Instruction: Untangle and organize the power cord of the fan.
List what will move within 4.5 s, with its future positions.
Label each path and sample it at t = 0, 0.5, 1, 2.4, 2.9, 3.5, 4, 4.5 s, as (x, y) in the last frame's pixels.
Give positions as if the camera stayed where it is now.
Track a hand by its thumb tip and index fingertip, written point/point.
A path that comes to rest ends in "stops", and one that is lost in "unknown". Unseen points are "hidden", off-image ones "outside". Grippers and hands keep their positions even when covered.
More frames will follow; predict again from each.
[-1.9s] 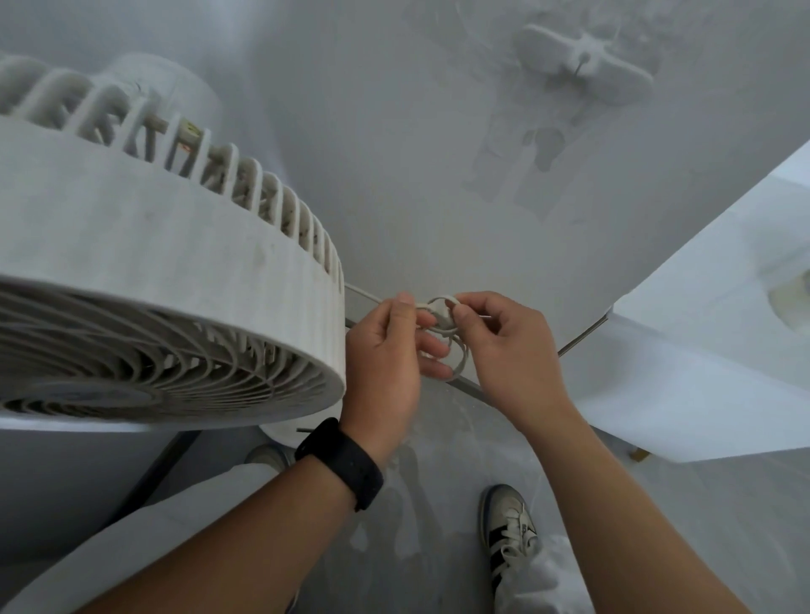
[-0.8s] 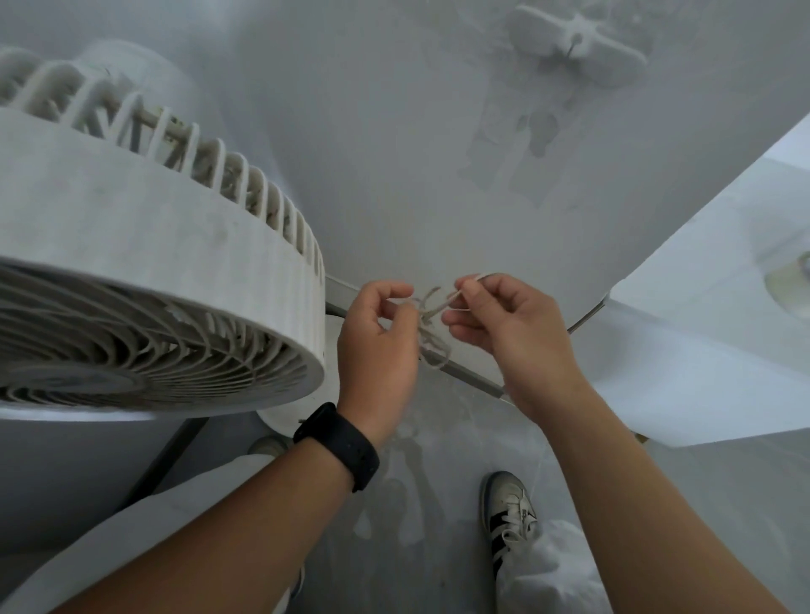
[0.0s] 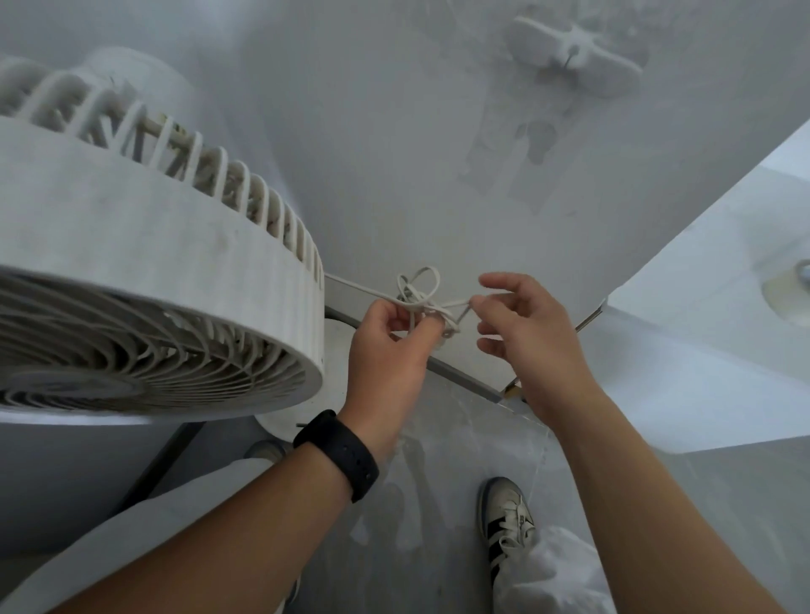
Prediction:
white fan power cord: (424, 301) (443, 294) (461, 299) (487, 346) (483, 335) (484, 335) (494, 330) (497, 325)
left hand: (441, 310)/(427, 312) (439, 297)/(425, 303) (452, 300)/(440, 292) (468, 313)/(461, 323) (456, 307)/(461, 304) (468, 314)/(454, 315) (468, 325)/(471, 327) (501, 345)/(493, 358)
right hand: (478, 293)/(478, 283) (479, 281)/(467, 290) (506, 284)/(486, 283) (481, 319)/(485, 305) (485, 324)/(483, 286) (485, 313)/(480, 304) (516, 298)/(497, 307) (501, 305)/(490, 319)

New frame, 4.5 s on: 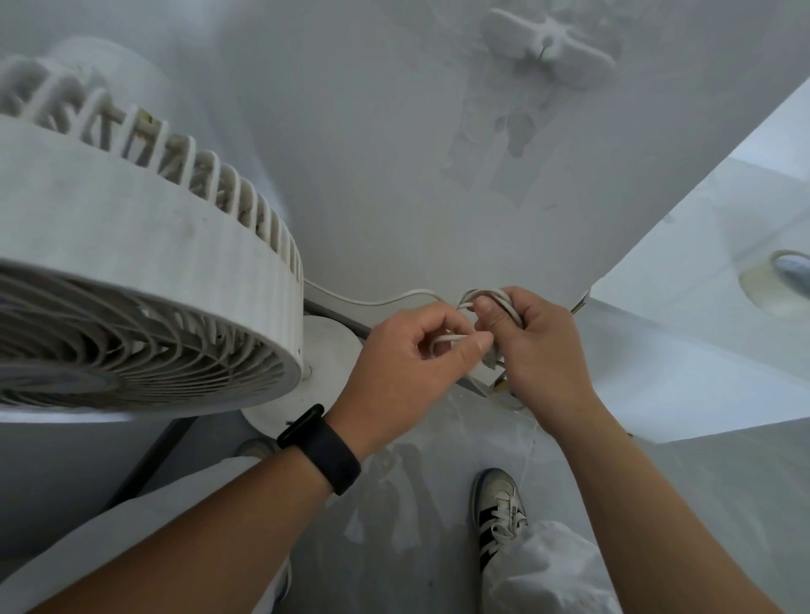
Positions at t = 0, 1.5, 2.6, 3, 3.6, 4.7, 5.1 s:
white fan power cord: (478, 317) (489, 331) (454, 337) (455, 324) (443, 326) (446, 317) (439, 312)
left hand: (481, 336)/(473, 349) (434, 280)/(456, 293) (430, 337)/(458, 310) (448, 329)/(440, 318) (438, 312)/(426, 291) (426, 323)/(437, 298) (430, 310)/(436, 286)
right hand: (482, 297)/(472, 311) (510, 293)/(500, 298) (486, 303)/(472, 308) (495, 303)/(483, 300) (469, 310)/(456, 292) (461, 317)/(470, 322) (457, 311)/(450, 310)

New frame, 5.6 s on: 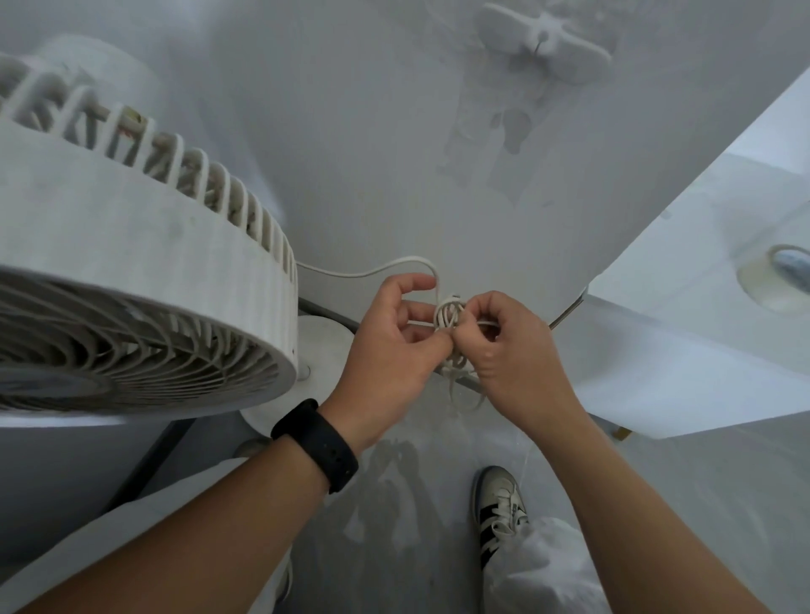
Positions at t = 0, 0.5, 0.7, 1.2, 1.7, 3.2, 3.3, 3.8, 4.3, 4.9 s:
white fan power cord: (449, 319) (445, 325) (450, 325) (449, 328) (451, 340) (440, 302) (440, 299) (437, 287) (440, 304) (440, 298)
left hand: (451, 333)/(438, 285) (418, 317)/(447, 303) (440, 316)/(448, 303) (435, 321)/(439, 327) (456, 304)/(456, 322) (452, 301)/(466, 339) (463, 304)/(465, 347) (438, 303)/(463, 306) (424, 293)/(455, 311) (417, 300)/(447, 303)
right hand: (458, 319)/(460, 331) (467, 319)/(480, 304) (472, 318)/(472, 300) (464, 326)/(463, 297) (458, 319)/(459, 296) (468, 312)/(455, 289) (471, 309)/(463, 278) (465, 302)/(486, 249) (463, 310)/(451, 314) (477, 296)/(465, 287)

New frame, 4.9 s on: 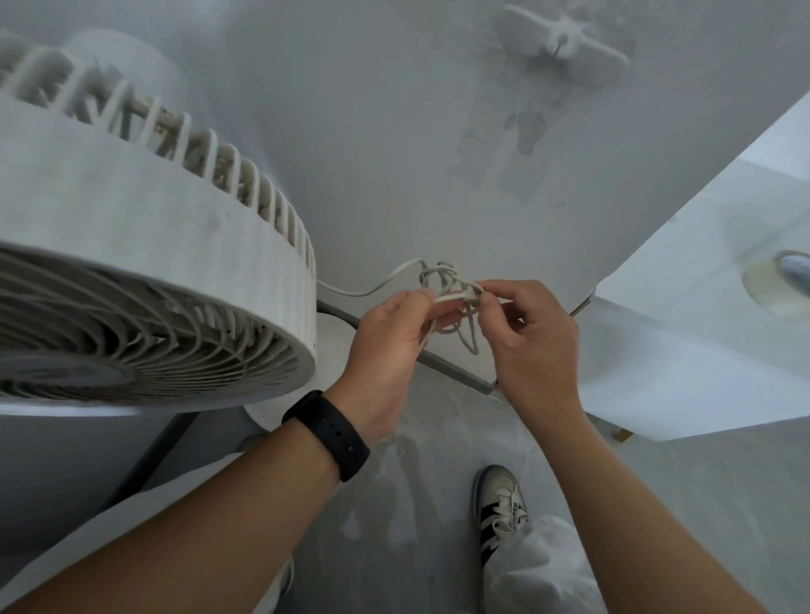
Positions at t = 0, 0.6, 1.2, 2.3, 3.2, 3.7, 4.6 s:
white fan power cord: (452, 296) (466, 294) (450, 300) (449, 350) (450, 307) (446, 312) (448, 316)
left hand: (429, 298)/(459, 301) (409, 288)/(403, 313) (400, 267)/(458, 291) (454, 321)/(445, 293) (433, 313)/(432, 279) (440, 298)/(433, 280) (469, 309)/(429, 297)
right hand: (488, 295)/(476, 286) (501, 296)/(493, 290) (468, 315)/(459, 270) (462, 311)/(457, 332) (512, 289)/(498, 300) (480, 304)/(476, 303) (456, 306)/(458, 322)

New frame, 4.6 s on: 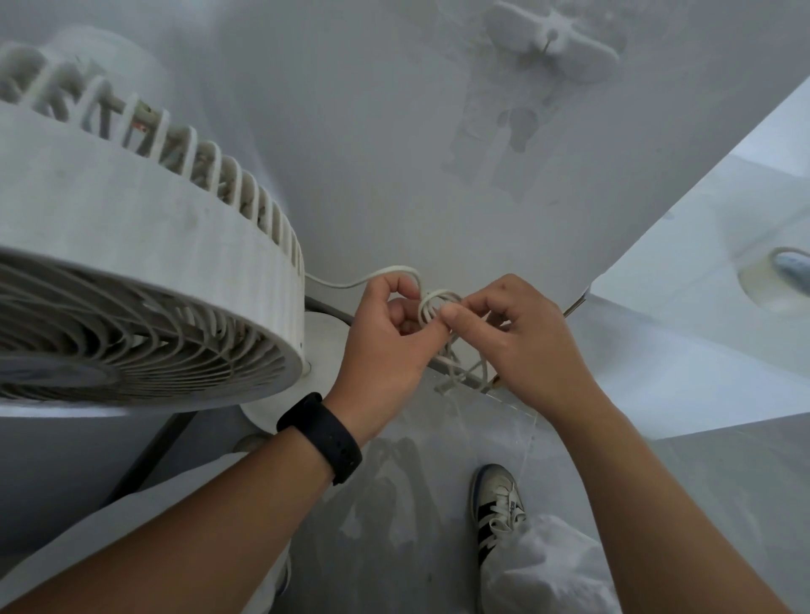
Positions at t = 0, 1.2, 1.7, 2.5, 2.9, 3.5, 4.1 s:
white fan power cord: (440, 314) (442, 294) (449, 306) (457, 295) (462, 312) (465, 305) (444, 295)
left hand: (461, 307)/(421, 295) (454, 310)/(457, 312) (435, 305)/(437, 306) (433, 290)/(443, 303) (442, 285)/(457, 319) (442, 301)/(454, 330) (421, 293)/(435, 315)
right hand: (448, 303)/(451, 320) (459, 315)/(453, 305) (472, 313)/(461, 301) (490, 294)/(477, 303) (487, 304)/(477, 308) (505, 288)/(491, 299) (476, 293)/(465, 296)

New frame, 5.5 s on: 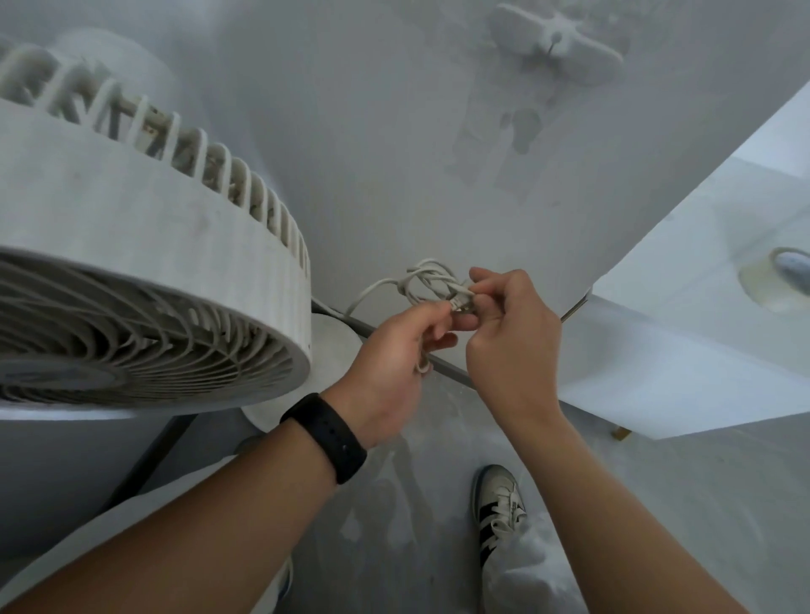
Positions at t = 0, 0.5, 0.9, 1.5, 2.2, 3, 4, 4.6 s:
white fan power cord: (435, 286) (429, 293) (427, 286) (439, 278) (441, 294) (419, 305) (448, 312) (446, 287)
left hand: (447, 309)/(435, 337) (431, 312)/(432, 330) (431, 290)/(432, 325) (437, 303)/(416, 333) (428, 320)/(406, 344) (409, 275)/(413, 316) (432, 319)/(445, 315) (435, 303)/(441, 272)
right hand: (491, 307)/(477, 296) (478, 310)/(462, 307) (475, 295)/(467, 293) (485, 299)/(464, 302) (480, 311)/(457, 314) (431, 356)/(425, 290) (489, 286)/(485, 268) (484, 285)/(487, 295)

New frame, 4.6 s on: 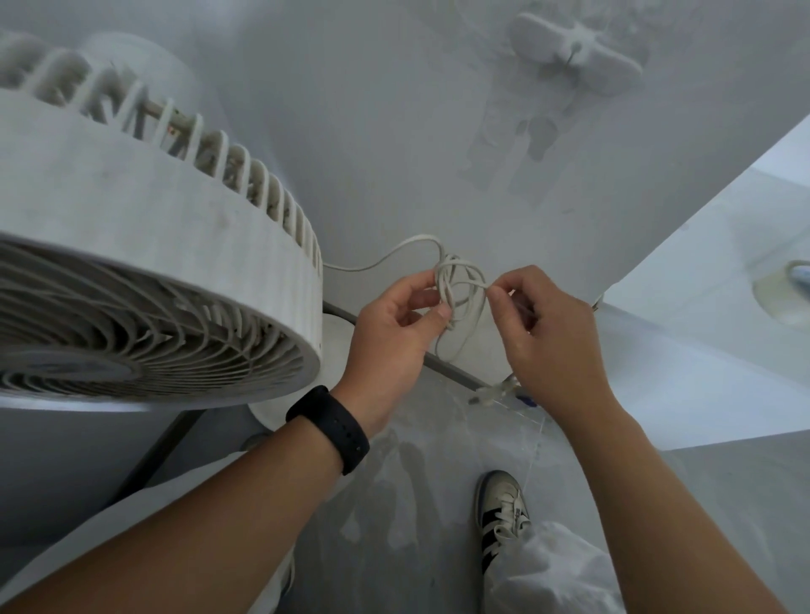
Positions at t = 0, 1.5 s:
left hand: (447, 306)/(454, 276) (438, 300)/(430, 287)
right hand: (496, 290)/(499, 300) (481, 298)/(470, 292)

